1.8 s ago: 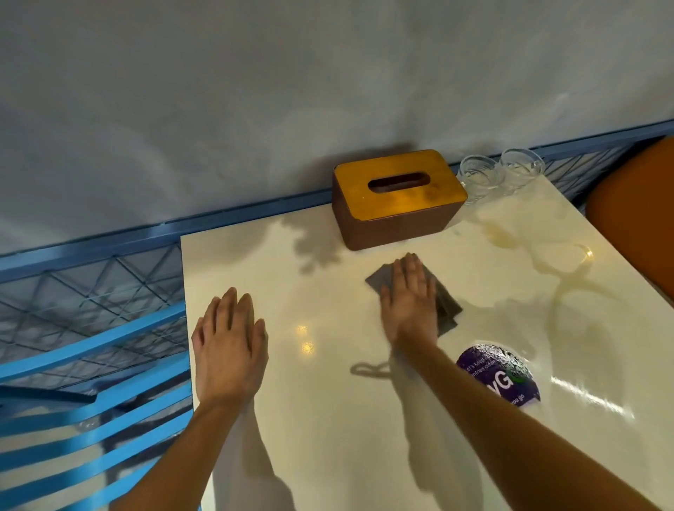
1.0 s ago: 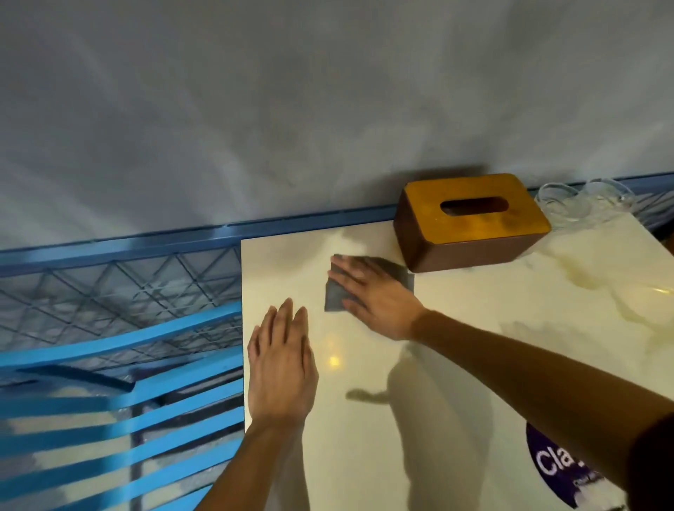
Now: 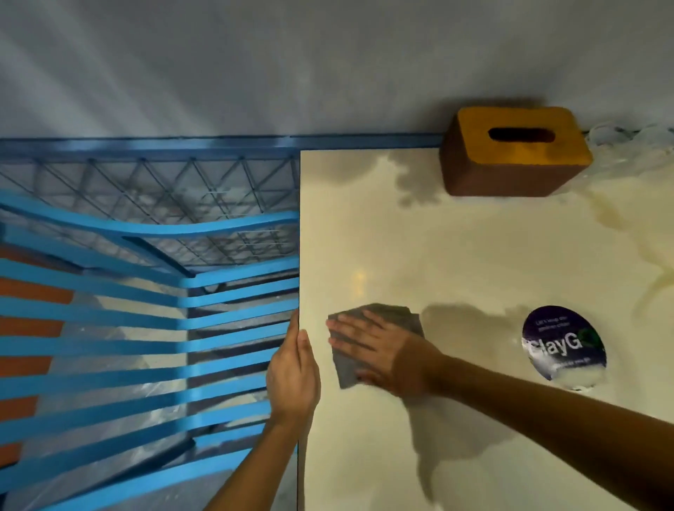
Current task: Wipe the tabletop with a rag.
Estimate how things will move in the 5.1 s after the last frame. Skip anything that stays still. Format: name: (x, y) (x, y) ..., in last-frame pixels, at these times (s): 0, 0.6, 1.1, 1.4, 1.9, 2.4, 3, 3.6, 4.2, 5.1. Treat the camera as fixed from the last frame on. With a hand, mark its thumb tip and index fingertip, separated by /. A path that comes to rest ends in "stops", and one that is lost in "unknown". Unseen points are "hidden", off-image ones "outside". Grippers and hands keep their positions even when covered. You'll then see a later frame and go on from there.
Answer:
folded gray rag: (373, 341) (336, 258) (340, 262) (329, 351) outside outside (362, 293) (457, 305) (489, 267) (575, 300)
left hand: (300, 331)/(295, 309) (290, 333)/(293, 315) (293, 411)/(299, 387) (293, 468)/(296, 446) outside outside (320, 391)/(298, 368) (412, 310)/(400, 288) (442, 309)/(432, 279) (509, 294)/(483, 271)
right hand: (356, 367)/(334, 334) (311, 273)/(303, 242) (314, 272)/(309, 242) (302, 371)/(291, 333) outside outside (342, 313)/(326, 284) (438, 328)/(418, 296) (467, 280)/(452, 253) (555, 315)/(534, 284)

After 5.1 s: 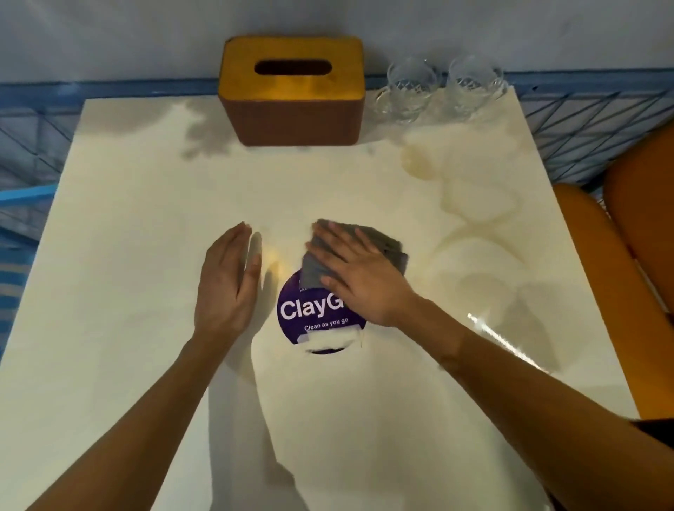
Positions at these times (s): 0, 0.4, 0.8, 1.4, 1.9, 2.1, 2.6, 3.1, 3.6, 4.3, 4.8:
folded gray rag: (353, 258) (370, 252) (421, 387) (278, 407) (397, 423) (423, 359) (420, 269) (403, 233) (394, 188) (404, 190) (403, 188)
left hand: (253, 250)/(246, 227) (253, 255)/(254, 238) (255, 256)/(259, 243) (241, 299)/(252, 278) (345, 305)/(357, 282) (354, 275)/(367, 255) (355, 237)/(359, 217) (357, 202)/(358, 187) (363, 173)/(353, 154) stops
right hand: (324, 275)/(311, 241) (340, 257)/(333, 228) (391, 388)/(394, 344) (246, 446)/(234, 394) (359, 445)/(360, 390) (390, 366)/(393, 324) (391, 273)/(390, 241) (383, 241)/(369, 205) (373, 189)/(365, 158) (383, 197)/(371, 167) (383, 193)/(372, 164)

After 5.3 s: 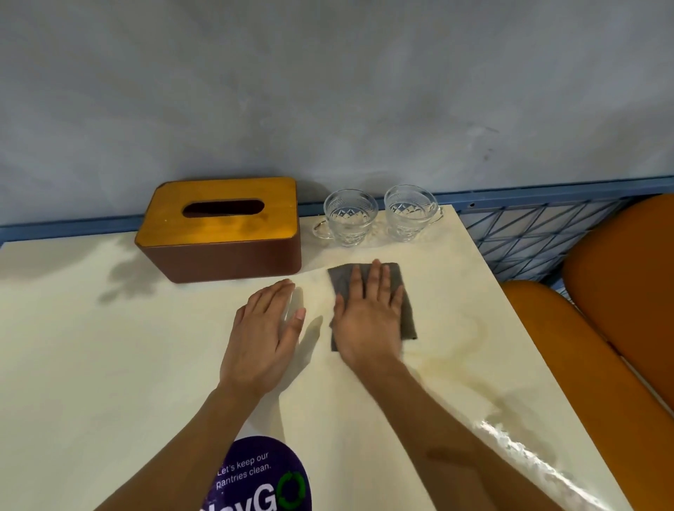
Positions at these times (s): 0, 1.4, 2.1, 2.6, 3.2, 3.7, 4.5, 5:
folded gray rag: (372, 305) (393, 304) (438, 308) (346, 366) (410, 340) (443, 348) (379, 326) (265, 332)
left hand: (299, 307)/(291, 281) (292, 304)/(293, 284) (291, 303)/(294, 290) (292, 304)/(294, 291) (294, 305)/(297, 293) (294, 306)/(297, 293) (290, 301)/(297, 291) (208, 309)/(227, 299)
right hand: (342, 291)/(359, 262) (369, 294)/(381, 263) (418, 304)/(410, 275) (320, 374)/(313, 332) (387, 329)/(397, 296) (424, 355)/(411, 321) (361, 333)/(348, 299) (226, 352)/(235, 298)

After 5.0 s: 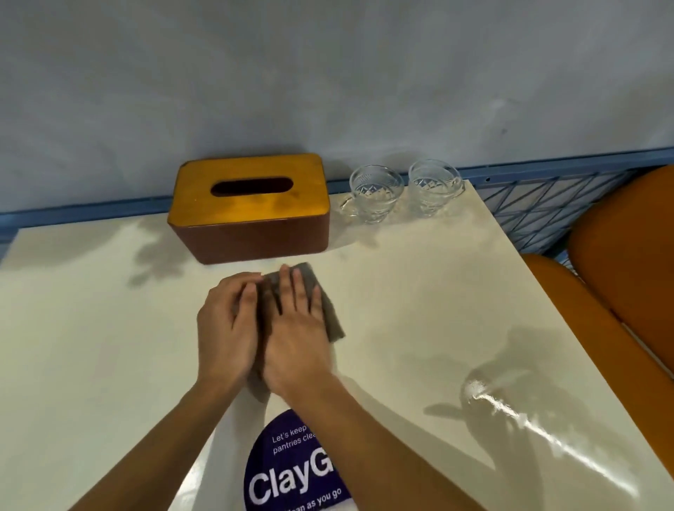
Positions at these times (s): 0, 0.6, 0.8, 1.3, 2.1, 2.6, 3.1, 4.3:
folded gray rag: (297, 309) (468, 309) (508, 315) (482, 393) (550, 469) (514, 467) (476, 469) outside
left hand: (244, 287)/(261, 277) (349, 333)/(360, 311) (363, 341)/(370, 317) (378, 347)/(386, 324) (384, 357)/(394, 335) (385, 359)/(395, 333) (387, 358)/(394, 334) (419, 434)/(440, 401)
right hand: (261, 329)/(266, 276) (449, 314)/(436, 278) (483, 309)/(486, 277) (459, 378)/(470, 339) (529, 440)/(558, 408) (490, 441)/(509, 400) (445, 453)/(454, 402) outside/(473, 454)

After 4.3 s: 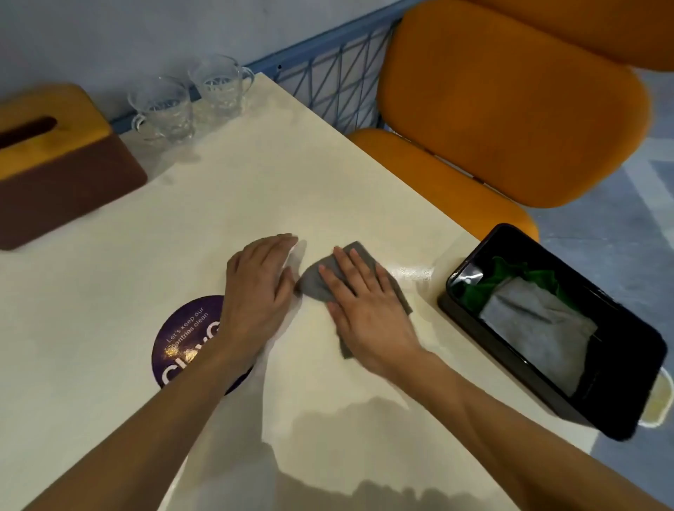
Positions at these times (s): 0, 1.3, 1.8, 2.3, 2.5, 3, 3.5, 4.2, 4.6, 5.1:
folded gray rag: (354, 293) (392, 282) (365, 308) (428, 395) (360, 318) (506, 458) (383, 340) (375, 312) outside (348, 321)
left hand: (286, 269)/(296, 242) (407, 290)/(419, 279) (306, 334)/(315, 303) (314, 349)/(325, 319) (313, 351)/(316, 313) (316, 350)/(324, 317) (311, 350)/(317, 319) (211, 355)/(221, 327) (198, 369)/(208, 341) (191, 375)/(201, 344)
right hand: (334, 296)/(329, 261) (411, 394)/(384, 369) (330, 324)/(344, 280) (396, 398)/(420, 343) (333, 315)/(359, 275) (464, 473)/(485, 409) (358, 340)/(370, 299) (347, 319)/(356, 280) outside/(250, 509) (317, 337)/(319, 290)

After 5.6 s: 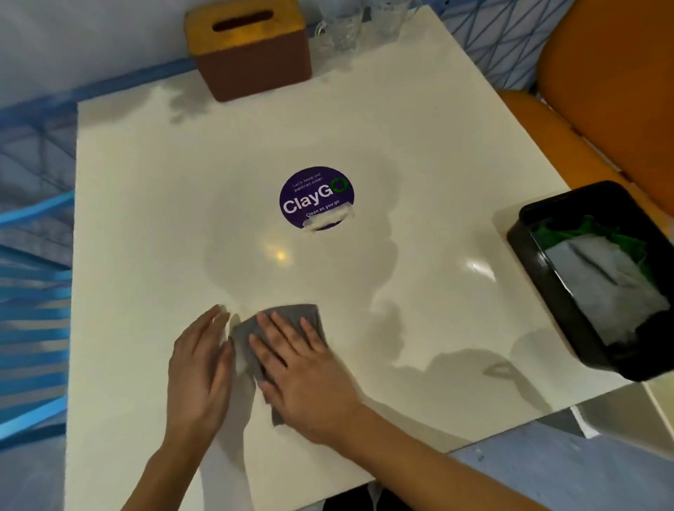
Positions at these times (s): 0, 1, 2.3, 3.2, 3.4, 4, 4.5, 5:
folded gray rag: (282, 355) (280, 418) (239, 308) (221, 234) (189, 249) (188, 189) (145, 229) (122, 117)
left hand: (226, 341)/(227, 312) (163, 400)/(164, 365) (49, 405)/(51, 377) (71, 306)/(69, 284) (109, 261)/(107, 241) (91, 211)/(80, 202) (68, 185)/(60, 178) (65, 109)/(70, 106)
right hand: (265, 377)/(261, 333) (259, 445)/(255, 394) (228, 326)/(218, 294) (203, 249)/(203, 219) (163, 263)/(170, 231) (167, 202)/(168, 176) (133, 251)/(113, 230) (102, 124)/(95, 101)

